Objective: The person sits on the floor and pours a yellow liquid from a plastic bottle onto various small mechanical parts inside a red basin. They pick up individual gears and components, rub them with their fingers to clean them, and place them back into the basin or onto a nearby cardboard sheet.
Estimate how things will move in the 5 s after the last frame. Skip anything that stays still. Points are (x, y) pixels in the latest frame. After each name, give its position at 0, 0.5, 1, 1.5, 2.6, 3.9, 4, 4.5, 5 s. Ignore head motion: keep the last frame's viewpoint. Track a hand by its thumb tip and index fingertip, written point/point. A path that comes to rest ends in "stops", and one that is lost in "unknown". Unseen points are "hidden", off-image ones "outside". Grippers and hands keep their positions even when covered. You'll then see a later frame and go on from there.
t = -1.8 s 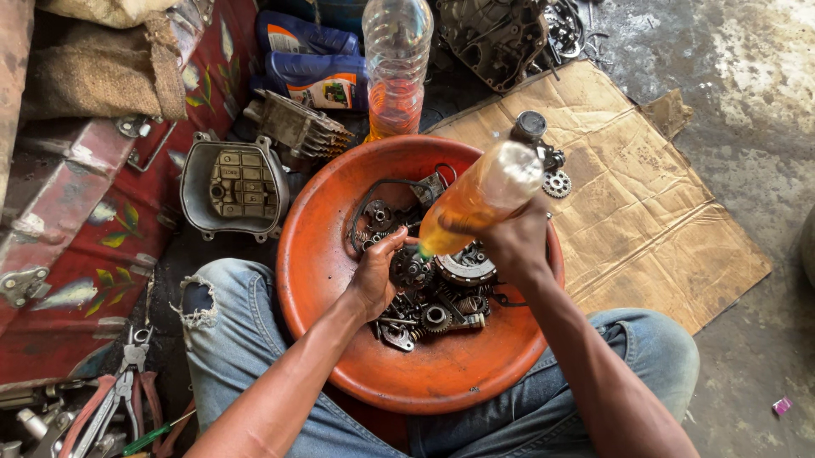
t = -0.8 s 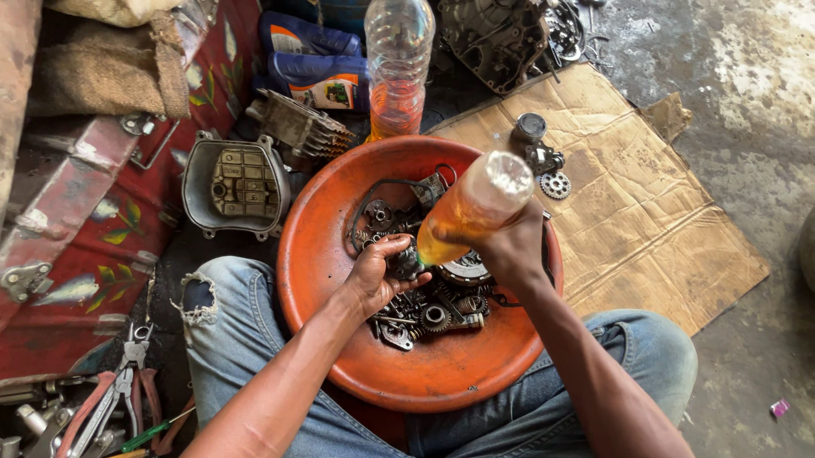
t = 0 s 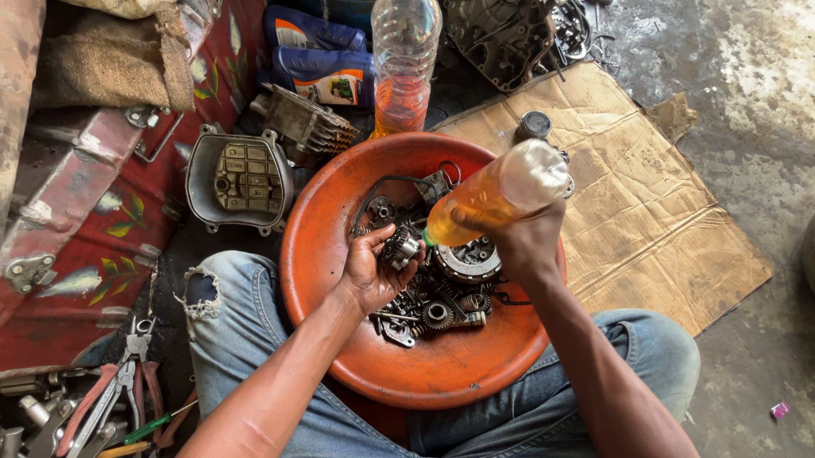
small green-capped bottle of yellow liquid: (500, 192) (507, 194) (493, 195) (461, 96) (443, 99) (444, 94) (447, 89) (432, 80) (432, 80)
small metal gear assembly: (400, 247) (389, 252) (370, 241) (370, 242) (385, 198) (378, 185) (383, 187) (378, 180) (388, 192)
left hand: (390, 226)/(408, 237) (391, 231)/(398, 237) (372, 217)/(377, 226) (371, 222)/(378, 232) (389, 170)/(397, 191) (381, 158)/(390, 176) (382, 161)/(389, 177) (381, 152)/(387, 168) (392, 159)/(398, 182)
right hand: (455, 219)/(483, 189) (514, 174)/(505, 173) (513, 160)/(487, 170) (495, 68)/(464, 92) (433, 129)/(465, 103) (427, 135)/(453, 93) (431, 132)/(455, 97) (451, 251)/(438, 240) (418, 406)/(423, 396)

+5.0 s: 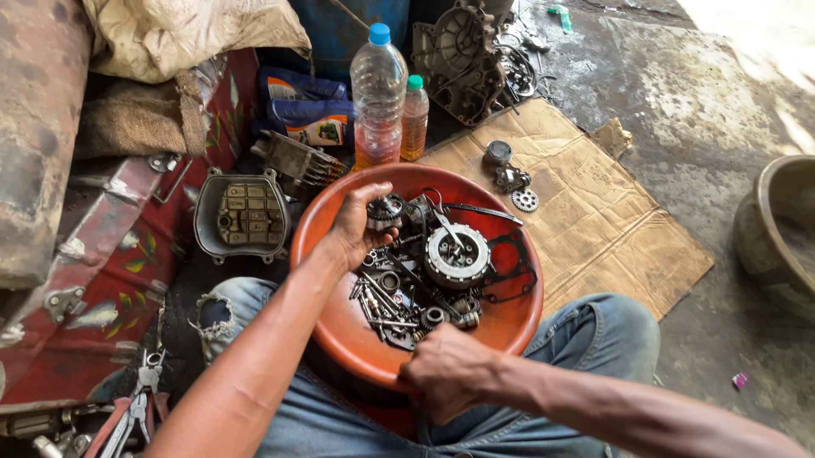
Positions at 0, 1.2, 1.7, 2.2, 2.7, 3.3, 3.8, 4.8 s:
small metal gear assembly: (385, 212) (361, 209) (362, 209) (371, 217) stops
red plastic basin: (416, 280) (413, 323) stops
round silver clutch assembly: (457, 254) (457, 254) (460, 313) (428, 316) (430, 295) stops
flat black gasket: (509, 267) (509, 267) (508, 350) (486, 356) (469, 361) stops
pale metal shaft with spring: (463, 319) (463, 319) (443, 381) (361, 347) (359, 331) stops
flat silver metal lever: (447, 228) hidden hidden (460, 359) (473, 315) stops
small metal plate with holes: (400, 340) (400, 340) (382, 379) (337, 309) (340, 294) stops
left hand: (387, 184)/(393, 204) (356, 182)/(366, 197) (358, 182)/(368, 198) (368, 192)/(378, 209) (367, 192)/(377, 207) (372, 194)/(379, 210) (373, 196)/(380, 213) (365, 196)/(374, 211)
right hand: (428, 398)/(431, 389) (400, 268)/(392, 243) (431, 279)/(443, 270) (427, 281)/(454, 295) (472, 267)/(474, 266) (469, 273)/(469, 270) (469, 271)/(473, 279) (438, 236)/(443, 235)

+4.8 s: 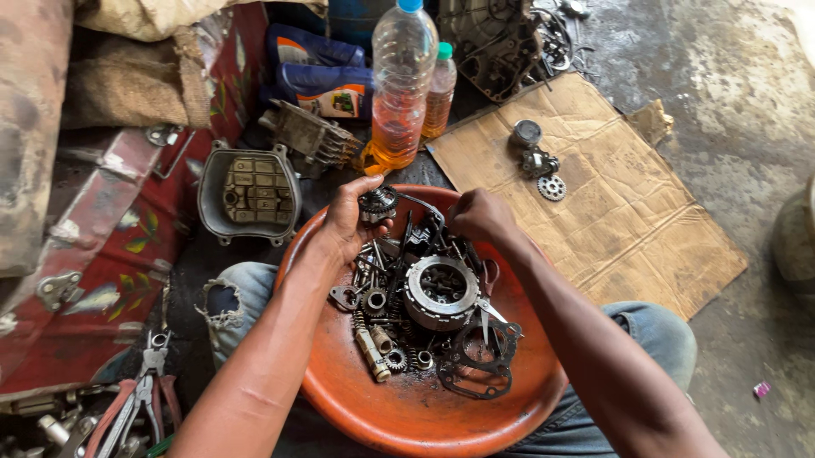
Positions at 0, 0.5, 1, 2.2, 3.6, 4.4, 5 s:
small metal gear assembly: (377, 205) (375, 202) (378, 204) (383, 203) (386, 211) (389, 210) (389, 217)
round silver clutch assembly: (442, 289) (442, 289) (450, 337) (428, 296) stops
flat black gasket: (479, 360) (479, 360) (480, 399) (408, 378) stops
flat silver metal lever: (489, 316) (489, 316) (502, 344) (437, 357) stops
left hand: (376, 176)/(384, 194) (375, 174)/(385, 195) (376, 176)/(387, 196) (380, 177)/(389, 198) (387, 185)/(394, 202) (391, 185)/(397, 204) (394, 192)/(399, 205)
right hand: (450, 222)/(456, 220) (411, 251)/(412, 238) (436, 282)/(456, 276) (468, 224)/(471, 202) (427, 232)/(404, 226) (457, 241)/(446, 230) (435, 255)/(420, 230)

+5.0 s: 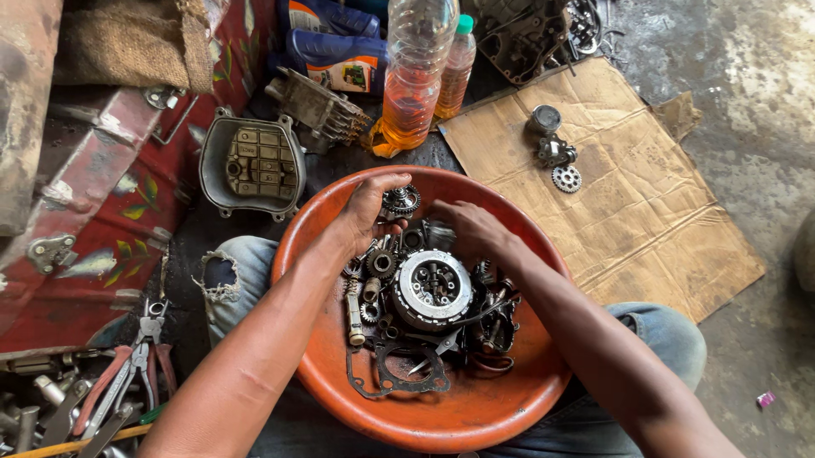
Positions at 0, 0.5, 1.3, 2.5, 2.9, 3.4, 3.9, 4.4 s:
right hand: (444, 244)/(429, 217) (444, 235)/(465, 226) (450, 236)/(444, 225) (450, 233)/(449, 229) (451, 229)/(455, 233) (442, 231)/(453, 231) (445, 241)/(433, 234) (446, 237)/(438, 231)

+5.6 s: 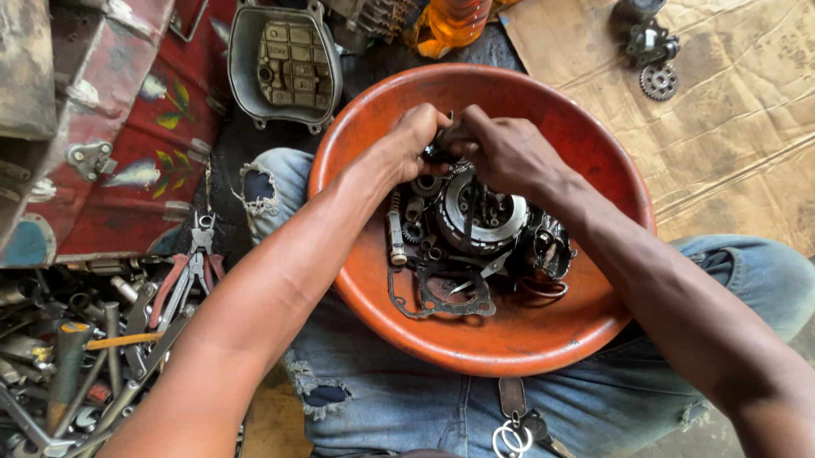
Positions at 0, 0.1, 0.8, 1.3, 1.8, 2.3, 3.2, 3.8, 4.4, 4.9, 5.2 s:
small metal gear assembly: (436, 150) (434, 162) (421, 175) (428, 170) (432, 157) (431, 153) (439, 156) (428, 164) (431, 150) (429, 165) (425, 169)
left hand: (449, 123)/(458, 132) (449, 129)/(453, 136) (445, 148)/(443, 157) (445, 135)/(439, 145) (434, 125)/(451, 143) (440, 122)/(447, 135) (428, 79)/(429, 146) (421, 73)/(439, 142) (446, 90)/(445, 137) (422, 75)/(448, 143) (396, 75)/(434, 140)
right hand: (469, 156)/(456, 138) (472, 163)/(448, 141) (470, 166)/(446, 151) (488, 138)/(474, 128) (504, 152)/(511, 141) (497, 158)/(509, 153) (460, 144)/(442, 129) (468, 149)/(439, 141) (510, 138)/(507, 137) (497, 144)/(485, 140) (454, 164)/(439, 150)

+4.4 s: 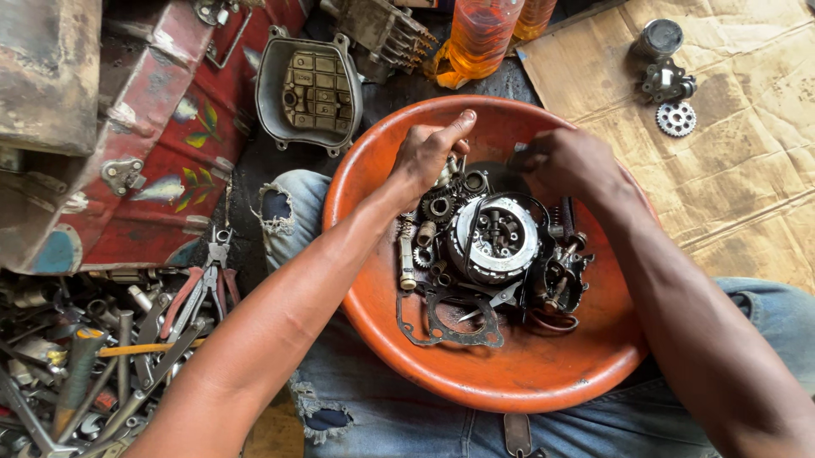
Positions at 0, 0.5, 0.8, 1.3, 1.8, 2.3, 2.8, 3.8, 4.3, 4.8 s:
small metal gear assembly: (448, 170) (446, 185) (443, 188) (438, 192) (444, 184) (458, 175) (434, 190) (442, 188) (442, 184) (434, 175)
left hand: (466, 113)/(463, 158) (443, 98)/(466, 164) (417, 97)/(452, 160) (420, 97)/(449, 163) (425, 100)/(454, 166) (468, 167)/(480, 167) (451, 163)/(465, 167) (453, 127)/(455, 166) (456, 144)/(455, 166) (440, 154)/(450, 165)
right hand: (528, 161)/(525, 159) (515, 166)/(504, 161) (471, 185)/(456, 171) (475, 191)/(451, 176) (498, 175)/(493, 160) (510, 183)/(515, 177) (469, 179)/(441, 167) (471, 178)/(455, 169) (494, 171)/(480, 155) (513, 178)/(506, 178)

